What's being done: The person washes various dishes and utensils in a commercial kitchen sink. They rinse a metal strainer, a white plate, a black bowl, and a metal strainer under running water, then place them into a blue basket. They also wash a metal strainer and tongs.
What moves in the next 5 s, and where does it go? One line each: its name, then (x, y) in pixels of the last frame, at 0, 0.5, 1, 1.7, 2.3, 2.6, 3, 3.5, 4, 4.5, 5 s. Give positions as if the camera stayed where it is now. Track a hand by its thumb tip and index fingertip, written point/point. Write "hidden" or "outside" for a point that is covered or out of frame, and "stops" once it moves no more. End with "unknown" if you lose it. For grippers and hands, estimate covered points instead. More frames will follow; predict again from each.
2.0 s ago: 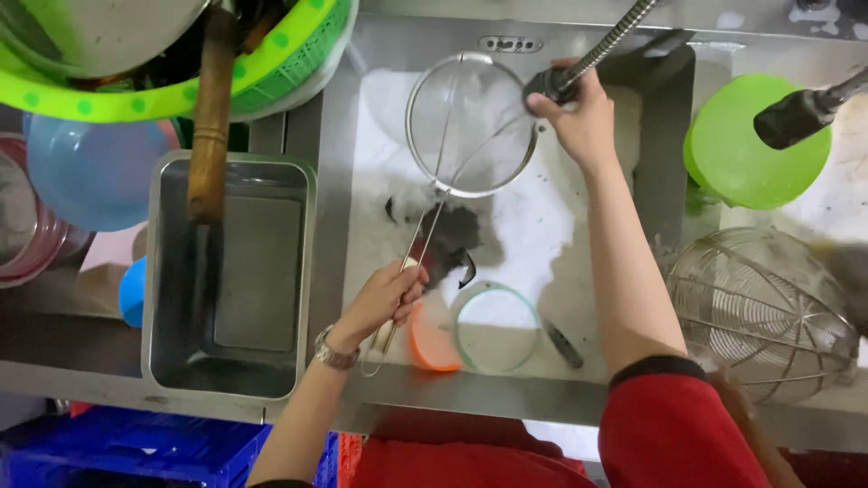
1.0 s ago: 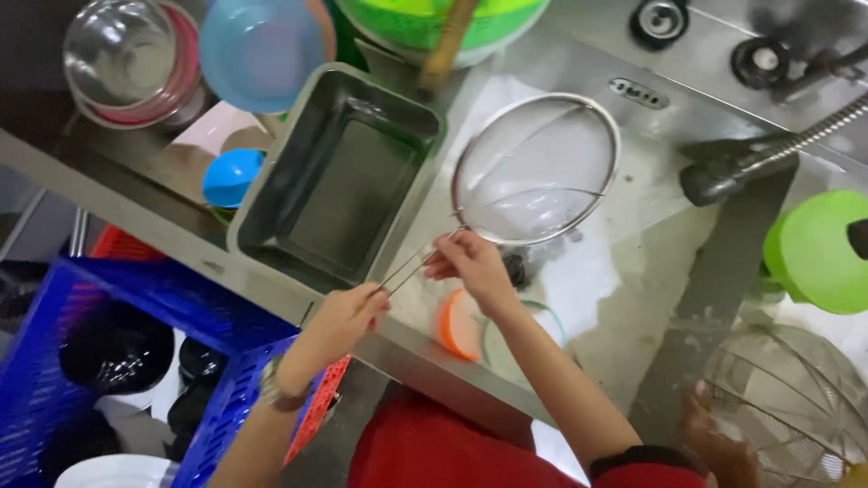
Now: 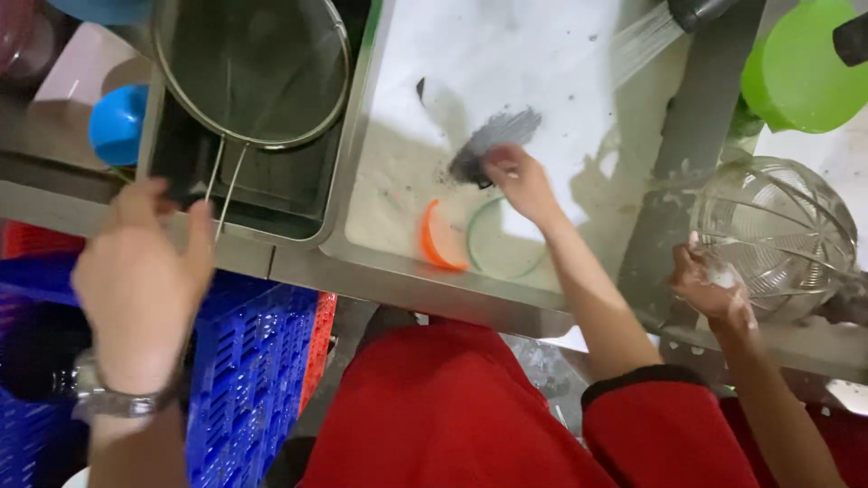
teal plastic bowl: (507, 239) (500, 229) (535, 99) (542, 129) (509, 116) (524, 80) (512, 43) (512, 118) (524, 74) (542, 182) outside
black spray nozzle on flexible metal hose: (698, 9) (698, 9) (698, 9) (698, 9) (698, 9) outside outside outside stops
left hand: (216, 209)/(179, 200) (467, 176)/(451, 169) (526, 61)/(522, 38) (508, 77)/(510, 74) (502, 108)/(486, 73) (503, 98)/(500, 30) (508, 85)/(472, 7) (511, 100)/(475, 76) (532, 90)/(514, 59) (477, 191)/(465, 144) outside
right hand: (480, 178)/(482, 166) (458, 225)/(473, 230) (553, 77)/(545, 89) (592, 137)/(581, 138) (639, 102)/(657, 56) outside outside (586, 50)/(589, 50) (522, 91)/(520, 90) (595, 144)/(581, 133) (3, 139)/outside

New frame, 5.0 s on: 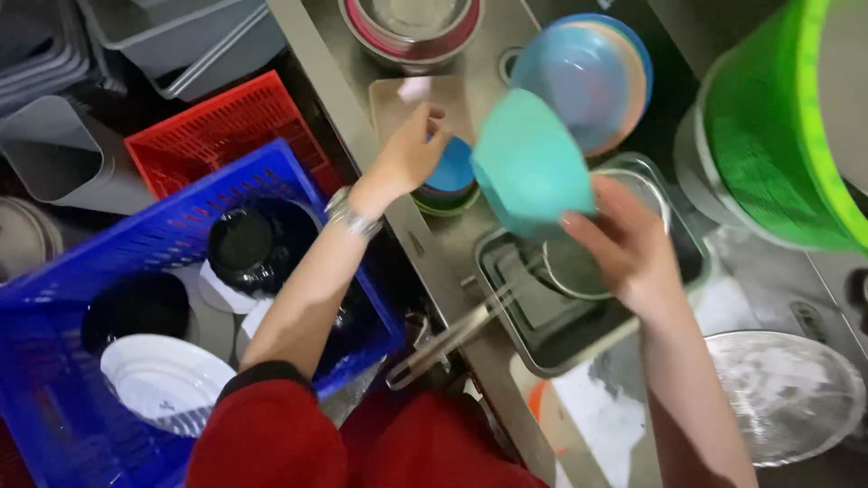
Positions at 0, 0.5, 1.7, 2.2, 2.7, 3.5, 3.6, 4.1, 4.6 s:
teal plastic bowl: (532, 165) (477, 169) (447, 186) (447, 186) hidden hidden hidden hidden hidden
wire skimmer with wooden handle: (780, 396) (780, 396) (780, 396) (780, 396) (748, 333) outside outside outside outside
left hand: (449, 137)/(445, 125) (432, 156)/(425, 161) (423, 133)/(421, 132) (485, 135)/(459, 100) (749, 382)/(714, 355) (779, 382)/(758, 393) (765, 395)/(756, 394) (770, 380)/(765, 363) (780, 382)/(777, 366)
right hand: (565, 223)/(571, 192) (491, 188)/(486, 187) (466, 196)/(471, 194) (656, 341)/(657, 332) (628, 410)/(650, 411) (679, 424)/(694, 424) (690, 408)/(708, 410) (669, 374)/(678, 377) (613, 386)/(604, 393)

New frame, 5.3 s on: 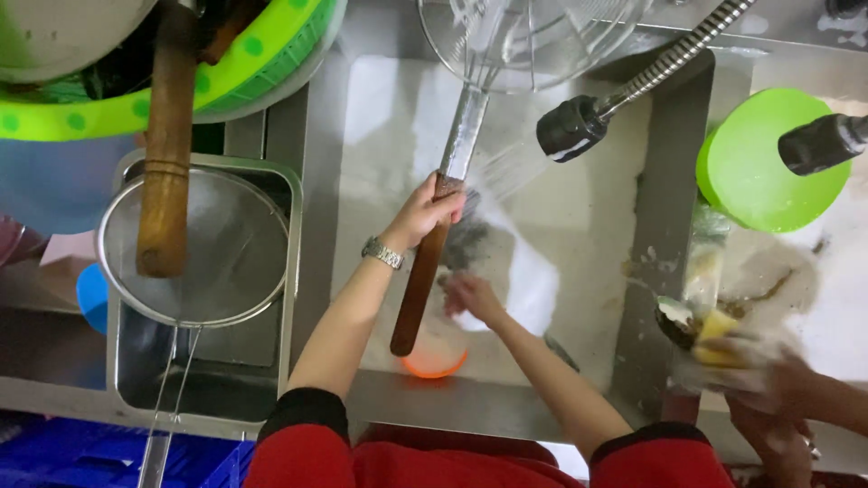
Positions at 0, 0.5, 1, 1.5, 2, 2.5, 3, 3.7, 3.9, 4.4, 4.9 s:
wire skimmer with wooden handle: (515, 34) (515, 93) (479, 182) (473, 190) (465, 176) (467, 168) (461, 162) (452, 150) (451, 147) (448, 127) (447, 118)
black spray nozzle on flexible metal hose: (571, 129) (567, 131) (497, 54) (516, 75) (531, 87) (562, 100) (539, 107) (540, 111) (524, 104) (538, 119) (562, 132)
left hand: (466, 193)/(462, 187) (440, 259)/(437, 251) (404, 333)/(394, 333) (403, 333)/(393, 332) (397, 327)/(389, 322) (397, 316)/(391, 314) (396, 312)/(390, 310) (397, 312)/(392, 309) (394, 309)/(389, 305) (391, 300)/(385, 298) (397, 295)/(392, 292)
right hand: (445, 284)/(440, 284) (595, 131)/(629, 66) (509, 45)/(533, 31) (520, 68)/(543, 52) (527, 82)/(554, 70) (546, 90)/(574, 80) (542, 103)/(563, 86) (543, 104)/(564, 88) (537, 100)/(556, 81) (549, 115)/(567, 96) (567, 132)/(584, 111)

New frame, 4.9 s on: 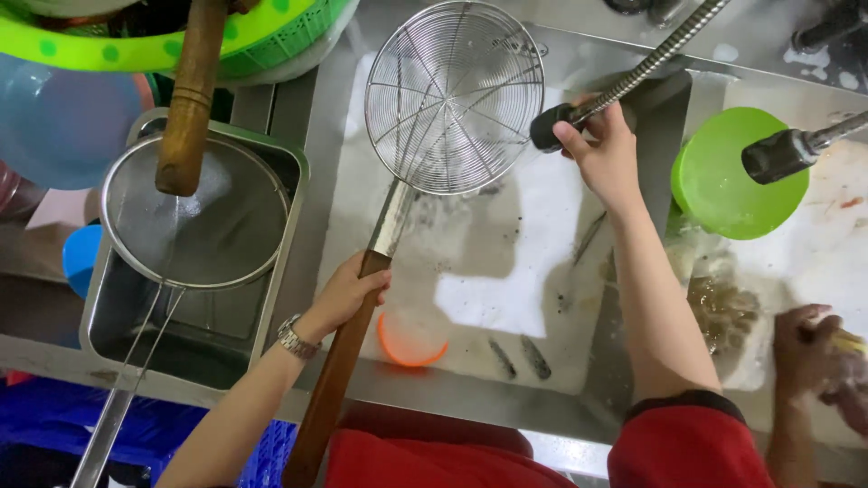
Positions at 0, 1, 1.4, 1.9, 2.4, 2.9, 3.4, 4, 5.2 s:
wire skimmer with wooden handle: (452, 103) (459, 178) (483, 116) (492, 33) outside outside outside outside outside
black spray nozzle on flexible metal hose: (556, 127) (554, 116) (553, 137) (554, 142) (562, 138) (580, 146) stops
left hand: (390, 273)/(386, 271) (389, 322)/(390, 322) (427, 281)/(428, 283) (462, 213)/(452, 204) (487, 183)/(472, 168) (521, 157)/(483, 144) (543, 192)/(495, 152) outside outside
right hand: (561, 126)/(577, 108) (553, 112)/(573, 100) (572, 121)/(583, 107) (497, 198)/(489, 194) (607, 157)/(601, 117) (492, 229)/(494, 215) (470, 253)/(469, 253) outside outside

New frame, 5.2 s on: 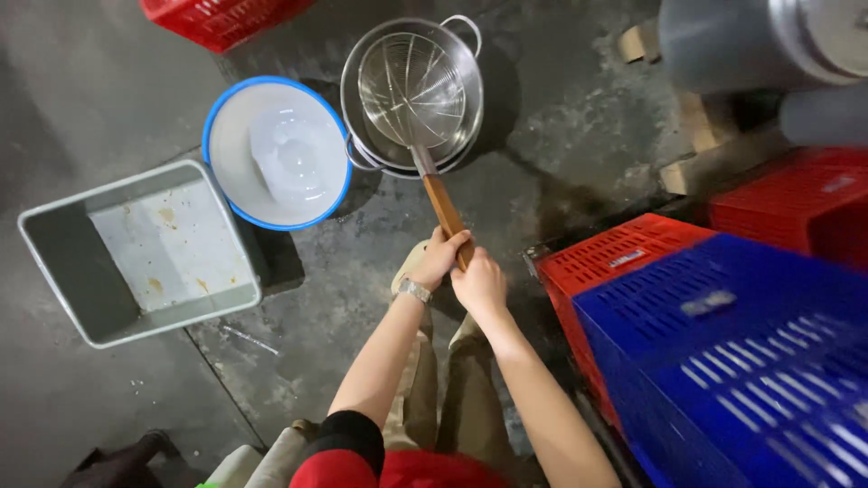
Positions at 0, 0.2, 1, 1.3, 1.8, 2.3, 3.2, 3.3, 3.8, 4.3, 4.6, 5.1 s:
wire skimmer with wooden handle: (412, 95) (412, 97) (451, 134) (451, 134) hidden hidden hidden hidden hidden hidden hidden hidden
left hand: (480, 233)/(463, 230) (454, 213)/(453, 215) (459, 245)/(459, 234) (574, 449)/(563, 434) outside outside outside outside outside outside outside outside
right hand: (457, 270)/(471, 263) (436, 228)/(447, 228) (458, 312)/(464, 305) outside/(613, 471) outside outside outside outside outside outside outside outside

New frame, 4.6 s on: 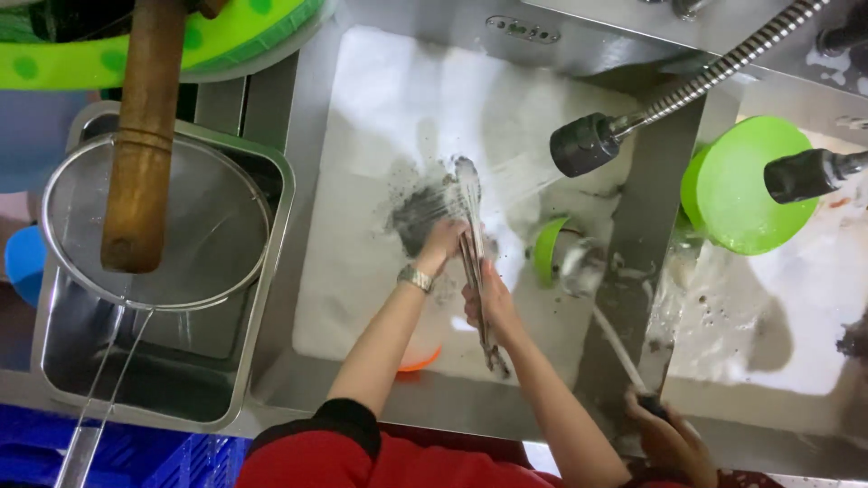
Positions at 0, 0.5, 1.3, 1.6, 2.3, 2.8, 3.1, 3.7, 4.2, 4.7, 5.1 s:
metal tongs: (477, 264) (486, 265) (484, 258) (473, 249) (463, 147) (472, 142) (469, 192) (434, 136) (443, 142) (456, 153) (454, 175)
left hand: (476, 225)/(476, 226) (461, 192)/(468, 196) (466, 195)/(468, 194) (462, 181)/(466, 193) (497, 175)/(472, 173) (498, 174)/(475, 164) (492, 205)/(485, 194) (470, 145)/(446, 157) (473, 152)/(461, 165) (487, 168)/(480, 175) (480, 181)/(478, 179)
right hand: (489, 257)/(465, 276) (500, 270)/(472, 286) (477, 297)/(498, 288) (457, 275)/(476, 277) (479, 254)/(470, 253) (462, 246)/(460, 235) (488, 266)/(479, 268) (466, 235)/(456, 235) (478, 242)/(469, 244) (462, 252)/(465, 244) (458, 240)/(465, 229)

